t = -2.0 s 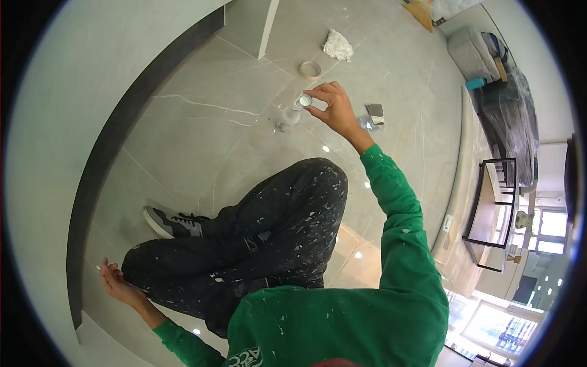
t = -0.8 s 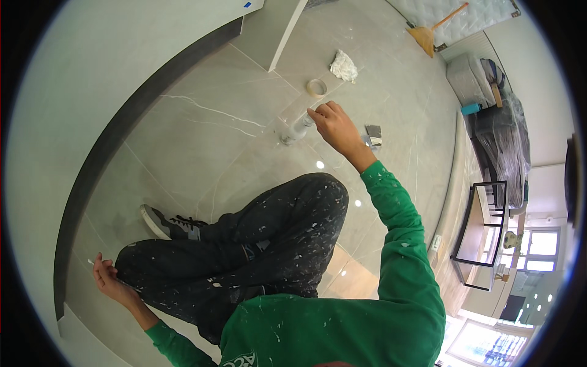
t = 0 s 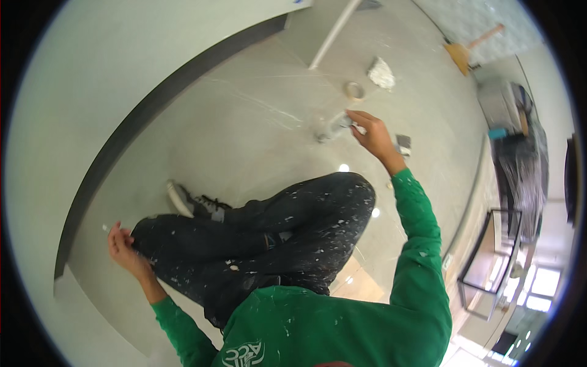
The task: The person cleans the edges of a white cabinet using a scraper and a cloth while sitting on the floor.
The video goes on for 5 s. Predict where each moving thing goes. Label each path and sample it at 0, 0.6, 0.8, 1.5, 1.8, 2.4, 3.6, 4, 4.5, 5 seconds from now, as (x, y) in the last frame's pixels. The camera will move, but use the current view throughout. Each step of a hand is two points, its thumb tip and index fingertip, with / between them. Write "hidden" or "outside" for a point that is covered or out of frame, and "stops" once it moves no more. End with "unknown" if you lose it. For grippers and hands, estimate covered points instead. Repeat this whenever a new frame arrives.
thin white-tipped applicator stick: (106, 228) (110, 229) (109, 230) (109, 231) (109, 231) (109, 230) (107, 232) (153, 199) (291, 113) (311, 111)
right hand: (354, 128)/(348, 112) (360, 122)/(355, 108) (364, 119)/(358, 106) (361, 120)/(354, 106) (360, 120)/(352, 104) (361, 122)/(352, 105) (349, 126)/(343, 113) (349, 129)/(343, 117) (348, 130)/(343, 120) (349, 133)/(345, 125)

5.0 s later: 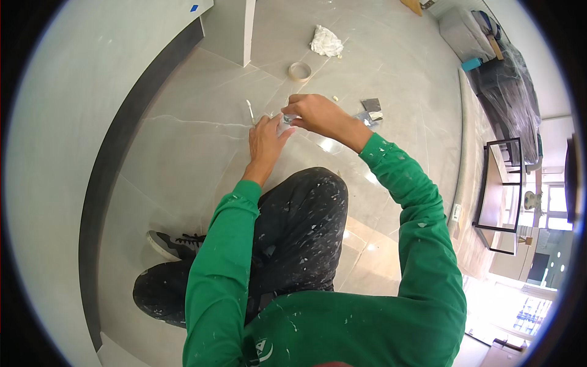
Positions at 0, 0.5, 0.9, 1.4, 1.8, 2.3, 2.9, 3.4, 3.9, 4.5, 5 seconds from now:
thin white-tipped applicator stick: (251, 112) (251, 110) (249, 111) (252, 108) (249, 109) (250, 113) (219, 102) (321, 47) (300, 69) (299, 69) (304, 73)
left hand: (291, 131)/(281, 118) (292, 128)/(280, 122) (290, 131)/(279, 121) (291, 131)/(279, 120) (289, 130)/(279, 120) (292, 137)/(270, 112) (280, 147)/(271, 103) (228, 234)/(200, 198) (149, 301)/(130, 300) (154, 306)/(136, 305) (176, 321)/(156, 319)
right hand: (296, 123)/(289, 115) (290, 121)/(294, 111) (283, 118)/(301, 111) (288, 124)/(297, 114) (282, 120)/(294, 109) (282, 122)/(300, 110) (257, 160)/(250, 156) (321, 78)/(321, 76) (308, 82)/(310, 81) (310, 78)/(316, 72) (334, 205)/(334, 188)

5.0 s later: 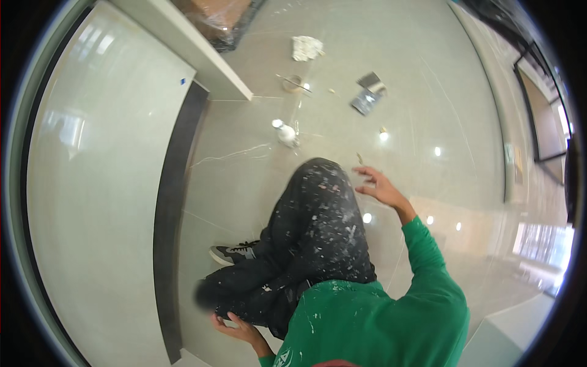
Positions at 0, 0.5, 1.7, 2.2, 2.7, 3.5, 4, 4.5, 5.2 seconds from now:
small clear bottle with white contents: (286, 134) (286, 134) (266, 82) (274, 77) stops
small silver bottle cap: (277, 124) (277, 124) (256, 69) (269, 63) stops
left hand: (228, 312)/(211, 312) (282, 151)/(252, 128) (262, 78)/(226, 77) (224, 137)/(196, 128) (223, 202)/(206, 203) (229, 224)/(214, 227) stops
right hand: (359, 184)/(357, 169) (416, 154)/(422, 144) (414, 162)/(420, 149) (389, 138)/(389, 127) (302, 73)/(303, 64) outside outside outside outside

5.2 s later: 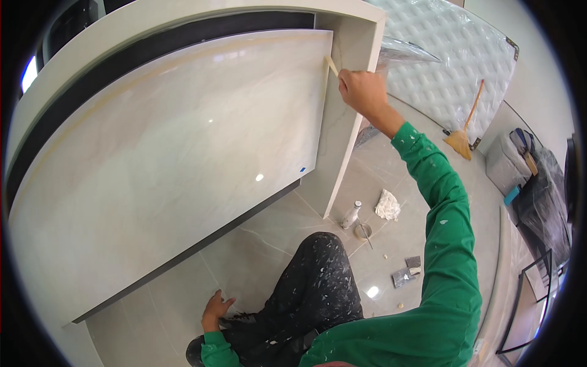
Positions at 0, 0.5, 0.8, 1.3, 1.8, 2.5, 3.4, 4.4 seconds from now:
short strip of masking tape: (332, 66) (337, 117) (351, 150) (407, 220) (410, 269) (403, 276) hidden hidden
left hand: (235, 300)/(218, 290) (234, 301)/(217, 292) (231, 304)/(214, 294) (229, 305)/(216, 295) (229, 306)/(217, 299) (226, 309)/(214, 302) (232, 305)/(217, 297) (231, 299)/(216, 293)
right hand: (344, 80)/(346, 82) (355, 150)/(357, 149) (371, 172)/(372, 170) (414, 223)/(418, 224) (416, 265)/(418, 267) (402, 278)/(405, 277) (388, 231)/(390, 229) (326, 37)/(329, 37)

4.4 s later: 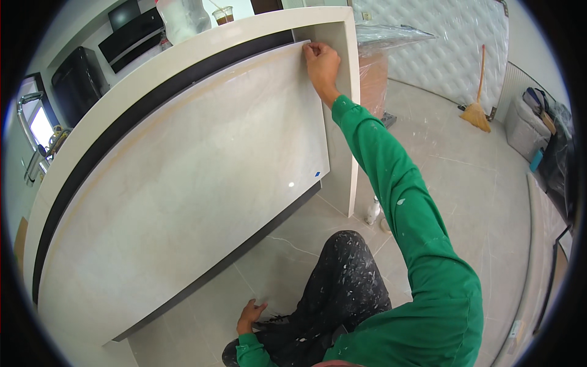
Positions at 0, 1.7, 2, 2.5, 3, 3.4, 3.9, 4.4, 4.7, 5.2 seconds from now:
wide metal scraper with pale handle: (442, 248) (442, 248) (442, 248) (442, 253) (453, 232) (383, 152) (293, 70) (285, 62) stops
long strip of masking tape: (151, 127) (132, 247) (187, 332) (117, 260) (129, 264) (126, 252) (118, 254) stops
left hand: (267, 304)/(253, 300) (163, 288)/(168, 285) (152, 301)/(161, 301) (160, 323)/(163, 317) (170, 322)/(175, 315) (171, 318)/(175, 312) (159, 326)/(163, 318) stops
right hand: (306, 46)/(309, 45) (317, 283)/(312, 279) (406, 253)/(411, 250) (438, 259)/(452, 257) (454, 231)/(454, 236) (394, 155)/(387, 150) (302, 67)/(298, 70) (297, 59)/(293, 61) stops

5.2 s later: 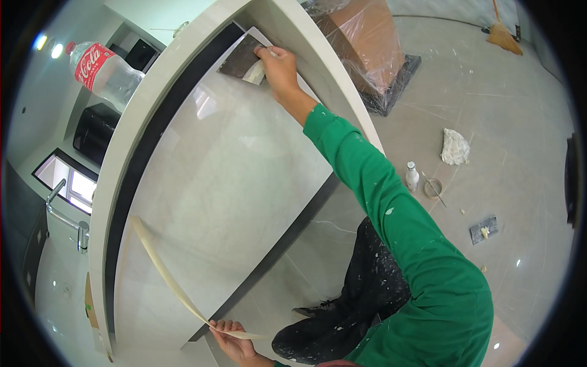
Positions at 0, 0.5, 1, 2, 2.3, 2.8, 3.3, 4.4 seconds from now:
wide metal scraper with pale handle: (245, 61) (237, 70) (228, 81) (223, 80) (220, 79) (220, 80) (218, 80) (442, 214)
left hand: (210, 329)/(212, 322) (212, 329)/(215, 322) (210, 330)/(211, 322) (211, 329)/(217, 326) (211, 330)/(216, 326) (212, 330)/(213, 323) (212, 330)/(214, 323) (216, 318)/(223, 312)
right hand: (257, 49)/(256, 52) (250, 58)/(248, 64) (238, 68)/(237, 76) (239, 67)/(236, 75) (238, 67)/(235, 74) (239, 67)/(236, 75) (237, 67)/(233, 75) (448, 214)/(446, 206)

